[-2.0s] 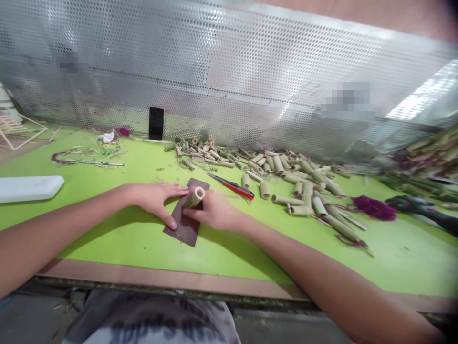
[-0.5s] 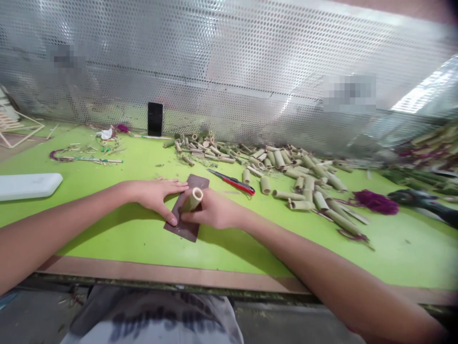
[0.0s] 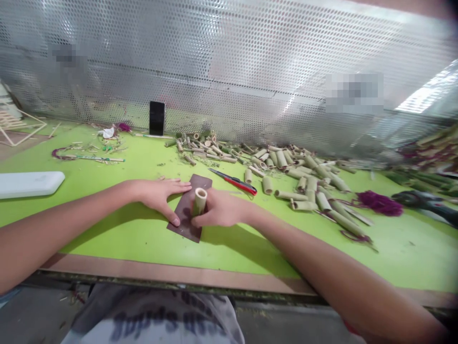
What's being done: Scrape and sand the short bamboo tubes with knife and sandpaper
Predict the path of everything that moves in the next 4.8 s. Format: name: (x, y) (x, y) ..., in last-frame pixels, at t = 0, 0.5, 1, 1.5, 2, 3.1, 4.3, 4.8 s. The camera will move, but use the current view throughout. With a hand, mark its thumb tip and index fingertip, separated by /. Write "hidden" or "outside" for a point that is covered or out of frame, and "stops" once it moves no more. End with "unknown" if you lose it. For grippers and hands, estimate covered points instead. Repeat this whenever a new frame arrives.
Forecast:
short bamboo tube: (199, 203) (195, 199) (191, 196) (201, 196) (194, 192) (192, 195) (192, 211) (198, 198)

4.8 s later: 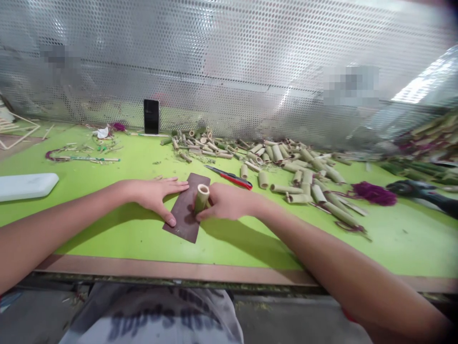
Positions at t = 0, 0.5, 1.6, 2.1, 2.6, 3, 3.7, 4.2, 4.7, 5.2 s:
short bamboo tube: (194, 195) (199, 184) (204, 170) (200, 186) (198, 186) (202, 187) (206, 186) (195, 193) (196, 186) (188, 201)
brown sandpaper sheet: (187, 208) (187, 208) (188, 208) (191, 209) (190, 208) (189, 208) (185, 208) (183, 198) stops

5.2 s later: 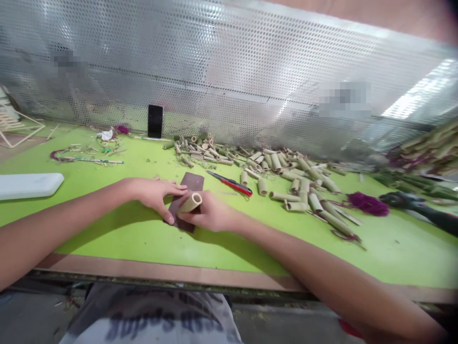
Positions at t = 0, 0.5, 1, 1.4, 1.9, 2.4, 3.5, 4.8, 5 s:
short bamboo tube: (190, 204) (191, 199) (195, 200) (197, 203) (196, 211) (196, 213) (200, 201) (198, 200) (190, 212)
right hand: (186, 206)/(183, 204) (184, 207)/(183, 204) (186, 209)/(187, 208) (190, 216)/(188, 213) (191, 219)/(189, 215) (192, 218)/(189, 213) (189, 214)/(189, 211) (185, 213)/(187, 211) (183, 213)/(185, 211)

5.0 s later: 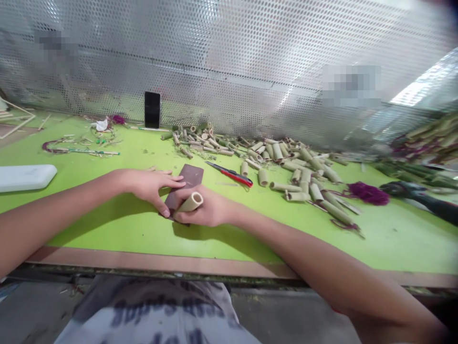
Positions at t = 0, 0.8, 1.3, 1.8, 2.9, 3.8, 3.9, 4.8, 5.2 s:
short bamboo tube: (189, 204) (190, 203) (211, 178) (197, 175) (200, 173) (195, 190) (197, 188) (199, 179) (200, 182)
left hand: (169, 216)/(187, 184) (169, 218)/(187, 184) (179, 209)/(190, 177) (195, 185)/(198, 171) (190, 183)/(187, 175) (191, 204)/(200, 171) (192, 204)/(201, 169) (196, 184)/(199, 179) (198, 184)/(197, 181)
right hand: (182, 205)/(184, 203) (185, 203)/(185, 200) (193, 183)/(195, 188) (201, 167)/(198, 175) (198, 181)/(193, 172) (189, 191)/(186, 187) (189, 189)/(187, 186) (194, 188)/(197, 186) (194, 189)/(198, 187)

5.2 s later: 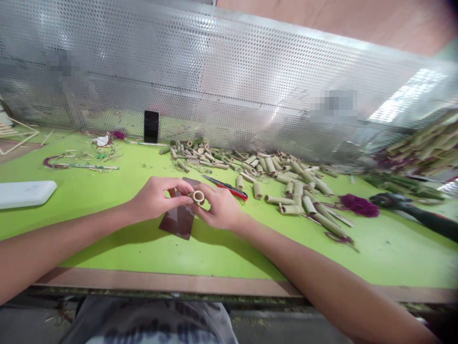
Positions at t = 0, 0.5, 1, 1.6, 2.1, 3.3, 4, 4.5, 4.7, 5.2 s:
short bamboo tube: (196, 197) (195, 199) (194, 201) (194, 203) (192, 200) (194, 204) (193, 201) (194, 207) (195, 208) (196, 212)
left hand: (194, 199)/(193, 196) (193, 200)/(191, 198) (193, 202)/(189, 202) (190, 204)/(187, 206) (164, 172)/(163, 172) (189, 201)/(187, 205) (188, 202)/(188, 203) (191, 208)/(194, 209) (192, 209)/(192, 212) (191, 209)/(190, 213)
right hand: (190, 203)/(194, 202) (189, 206)/(192, 202) (189, 209)/(190, 203) (188, 210)/(193, 207) (188, 206)/(187, 197) (191, 209)/(193, 206) (193, 205)/(188, 196) (189, 213)/(187, 208) (186, 213)/(188, 211) (189, 214)/(191, 213)

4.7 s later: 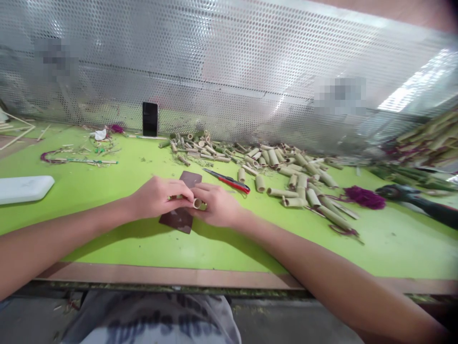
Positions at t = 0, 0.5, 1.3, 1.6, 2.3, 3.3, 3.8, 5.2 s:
short bamboo tube: (195, 202) (196, 206) (195, 195) (196, 188) (195, 191) (195, 192) (194, 192) (189, 182)
left hand: (192, 203)/(193, 206) (192, 203)/(191, 207) (186, 188)/(185, 192) (178, 173)/(176, 176) (177, 183)/(177, 181) (161, 166)/(161, 170) (162, 208)/(173, 176) (181, 189)/(186, 176)
right hand: (187, 207)/(189, 205) (190, 208)/(192, 207) (192, 198)/(187, 193) (194, 194)/(187, 186) (194, 196)/(188, 188) (193, 196)/(188, 188) (194, 197)/(188, 189) (194, 182)/(193, 186)

